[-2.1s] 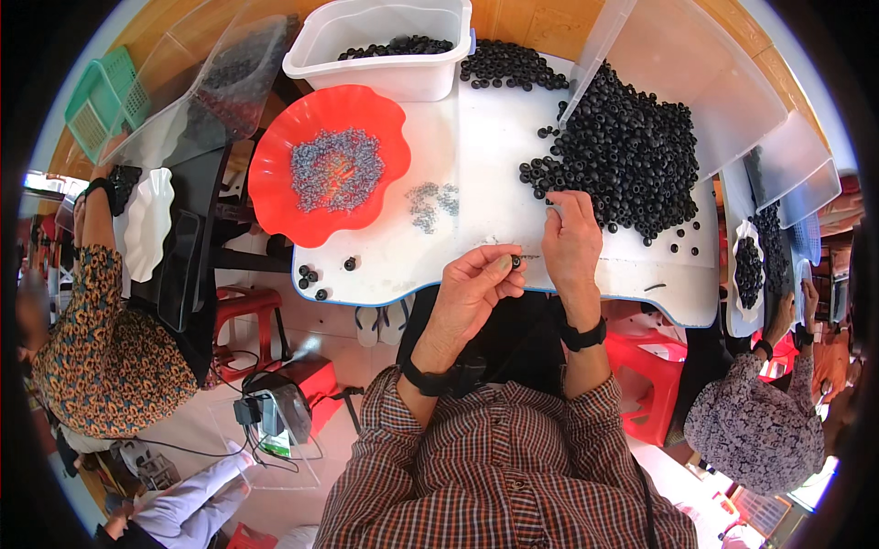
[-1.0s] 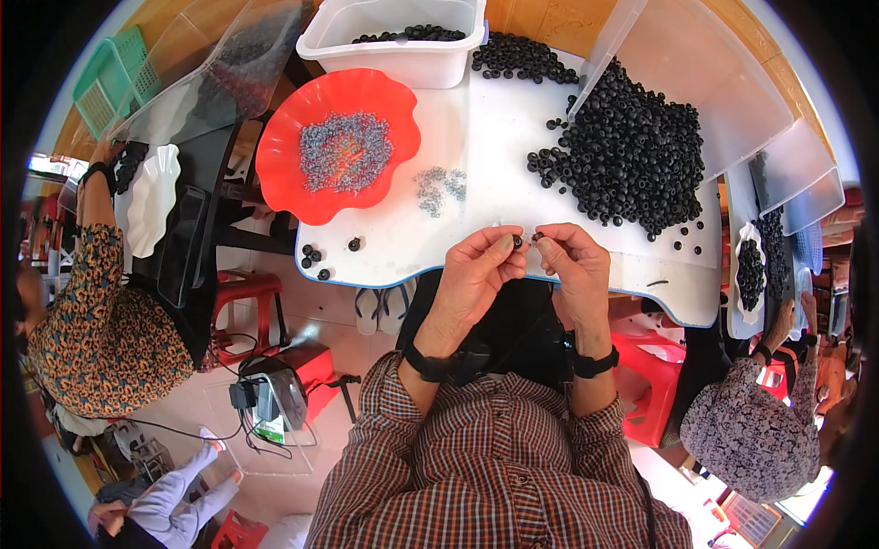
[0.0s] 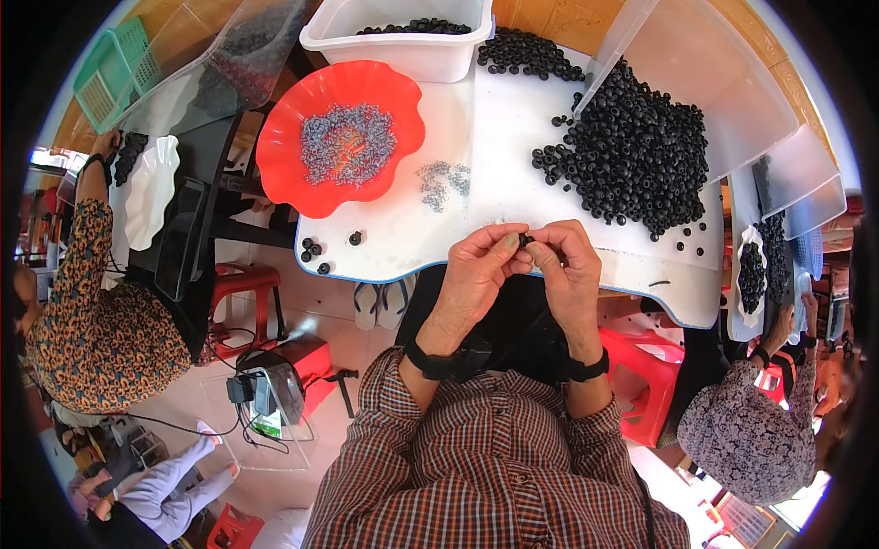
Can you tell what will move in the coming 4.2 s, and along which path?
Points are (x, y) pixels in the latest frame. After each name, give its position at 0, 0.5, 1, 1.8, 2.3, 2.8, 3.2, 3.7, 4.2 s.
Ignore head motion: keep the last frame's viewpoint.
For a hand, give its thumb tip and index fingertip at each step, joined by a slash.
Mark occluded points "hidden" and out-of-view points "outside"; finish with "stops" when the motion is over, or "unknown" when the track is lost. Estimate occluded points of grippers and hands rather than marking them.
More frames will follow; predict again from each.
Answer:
left hand: (508, 238)/(523, 227) (508, 239)/(520, 227) (506, 241)/(522, 233) (504, 243)/(525, 236) (514, 246)/(527, 236) (531, 256)/(538, 233) stops
right hand: (533, 245)/(536, 237) (532, 251)/(534, 244) (533, 255)/(534, 247) (543, 257)/(544, 248) (535, 260)/(537, 246) (549, 250)/(546, 245) (551, 247)/(544, 242) (549, 251)/(547, 246) (544, 255)/(541, 246)

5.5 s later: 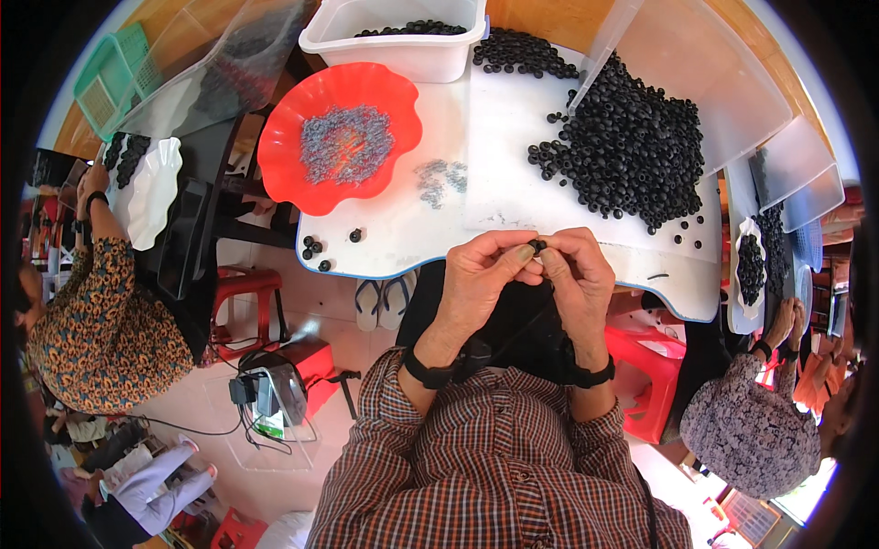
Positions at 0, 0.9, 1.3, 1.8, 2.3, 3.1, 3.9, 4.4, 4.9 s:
round black plastic cord-lock shell: (536, 246) (527, 246) (513, 227) (455, 50) hidden hidden hidden hidden hidden
left hand: (523, 250)/(532, 231) (516, 241)/(528, 236) (501, 217)/(516, 215) (442, 37)/(454, 46) (459, 101)/(465, 108) (436, 212)/(422, 207) (428, 216)/(427, 208) (443, 222)/(443, 214) (495, 233)/(491, 229)
right hand: (545, 251)/(545, 242) (542, 252)/(539, 241) (549, 242)/(547, 234) (545, 234)/(545, 226) (545, 233)/(546, 226) (544, 235)/(543, 226) (545, 236)/(543, 227) (528, 237)/(527, 227) (512, 233)/(504, 236)

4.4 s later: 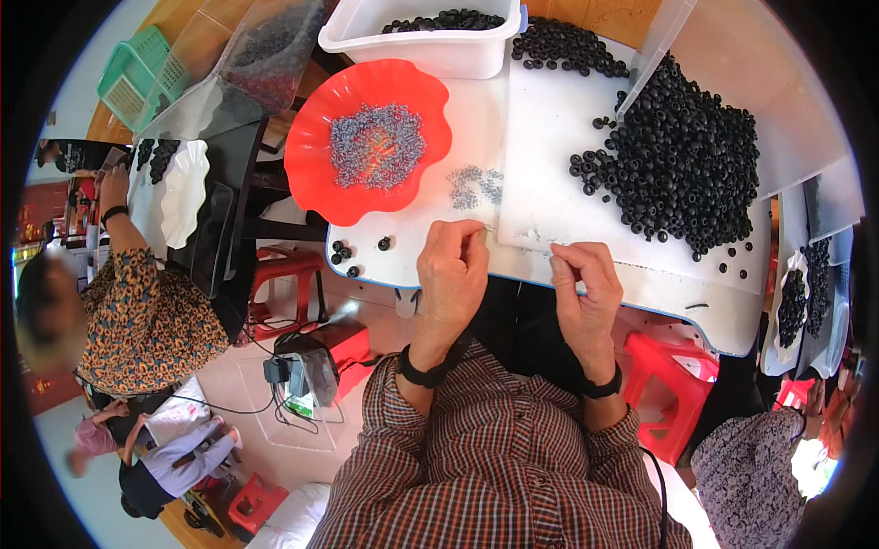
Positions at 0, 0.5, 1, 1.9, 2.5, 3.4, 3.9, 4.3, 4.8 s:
round black plastic cord-lock shell: hidden hidden hidden hidden hidden hidden (583, 221) (559, 238) (561, 245)
tiny metal springs: hidden (533, 251) (545, 253) (558, 250) hidden hidden hidden (585, 250) (574, 256)
left hand: (474, 235)/(474, 226) (527, 252)/(523, 247) (536, 260)/(541, 245) (534, 232)/(531, 229) (585, 203)/(584, 188) (585, 200)/(582, 187) (573, 215)/(582, 213) (544, 231)/(559, 225) (548, 240)/(564, 227)
right hand: (561, 258)/(560, 248) (544, 252)/(537, 253) (557, 252)/(542, 257) (565, 257)/(568, 252) (592, 251)/(594, 245) (597, 250)/(596, 241) (600, 249)/(598, 242) (591, 254)/(592, 245) (584, 264)/(584, 252)

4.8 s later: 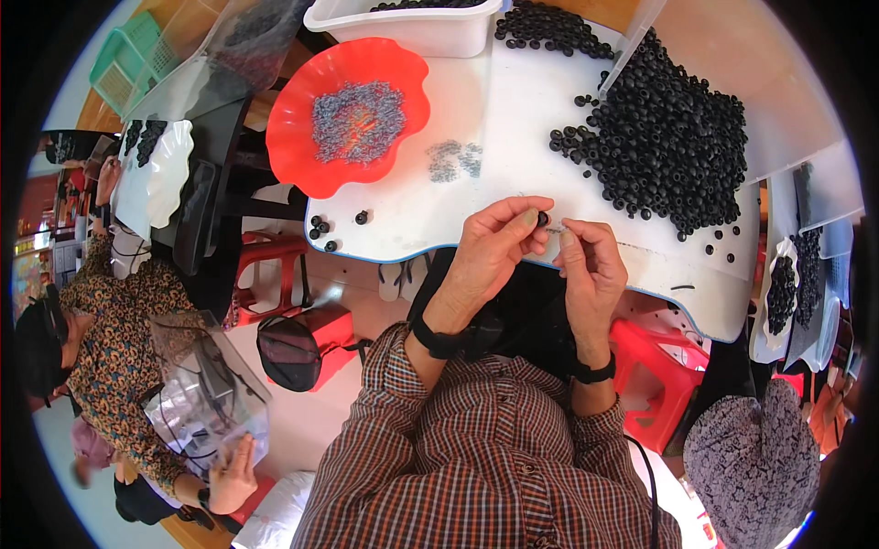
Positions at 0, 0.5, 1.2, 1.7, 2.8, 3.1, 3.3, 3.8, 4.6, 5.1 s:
round black plastic cord-lock shell: (541, 218) (546, 225) (550, 237) (546, 239) (518, 227) (518, 226) (519, 227) (515, 222) (527, 229) (528, 228)
small black plastic plunger: hidden hidden hidden hidden hidden (567, 188) (567, 188) (554, 202) (540, 221) (540, 227)
left hand: (528, 212)/(545, 201) (533, 221)/(547, 211) (539, 233)/(549, 228) (532, 233)/(545, 227) (503, 219)/(521, 214) (504, 219)/(522, 214) (504, 220)/(523, 213) (500, 215)/(520, 208) (511, 221)/(531, 216) (512, 222)/(532, 215)
right hand: (565, 237)/(565, 226) (558, 238)/(558, 226) (556, 242)/(557, 237) (552, 241)/(554, 241) (584, 192)/(586, 188) (579, 204)/(582, 192) (577, 202)/(582, 186) (561, 208)/(562, 197) (547, 228)/(543, 213) (547, 235)/(548, 224)

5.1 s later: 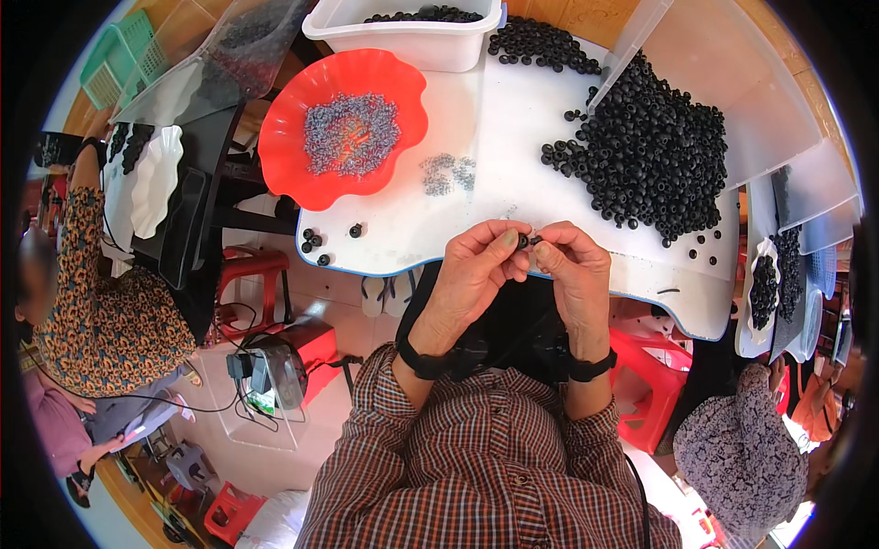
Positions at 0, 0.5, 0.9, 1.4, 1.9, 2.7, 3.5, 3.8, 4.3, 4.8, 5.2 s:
round black plastic cord-lock shell: (522, 240) (523, 240) (525, 240) (524, 242) (527, 248) (527, 253) (519, 256) (514, 255) (482, 150) hidden hidden
left hand: (507, 234)/(525, 227) (508, 234)/(525, 226) (512, 235)/(525, 227) (510, 238)/(520, 221) (514, 244)/(525, 234) (515, 249)/(525, 236) (505, 246)/(525, 241) (498, 244)/(518, 239) (466, 133)/(487, 140) (439, 4)/(454, 13) (491, 172)/(494, 173)
right hand: (541, 246)/(542, 236) (535, 249)/(538, 239) (533, 248)/(537, 238) (531, 250)/(541, 241) (532, 256)/(544, 247) (531, 260)/(539, 249) (541, 265)/(545, 258) (543, 264)/(547, 254) (542, 238)/(545, 235) (538, 236)/(541, 232) (527, 227)/(530, 217)

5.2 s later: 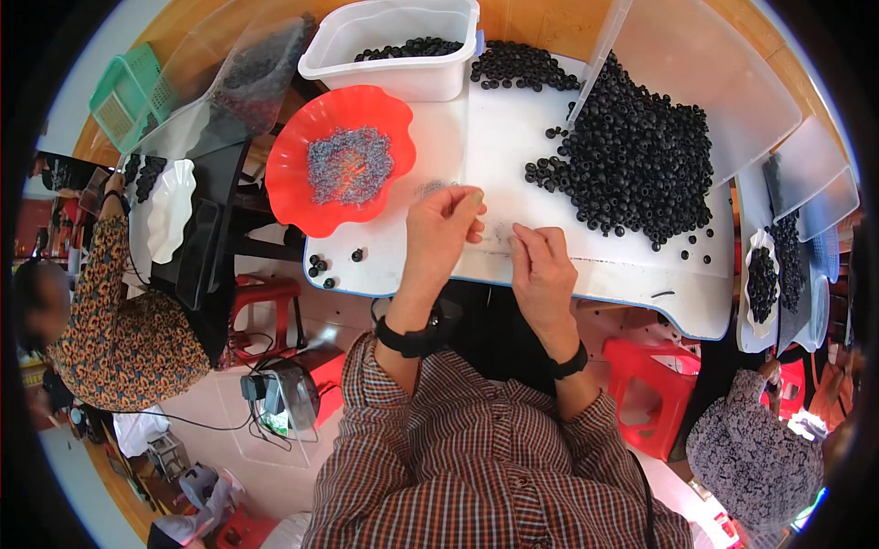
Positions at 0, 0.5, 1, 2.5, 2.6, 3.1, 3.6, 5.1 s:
round black plastic cord-lock shell: hidden hidden (525, 201) (517, 239) (519, 243) (523, 250) hidden (508, 248)
left hand: (477, 194)/(481, 194) (514, 190)/(518, 169) (525, 212)/(530, 186) (504, 236)/(520, 223) (507, 240)/(523, 227) (512, 248)/(522, 237) (511, 265)/(523, 258) (494, 243)/(512, 234)
right hand: (517, 243)/(519, 233) (518, 240)/(522, 235) (556, 241)/(558, 233) (546, 253)/(549, 244) (541, 256)/(545, 245) (532, 261)/(535, 251) (525, 271)/(533, 269) (548, 206)/(547, 198)

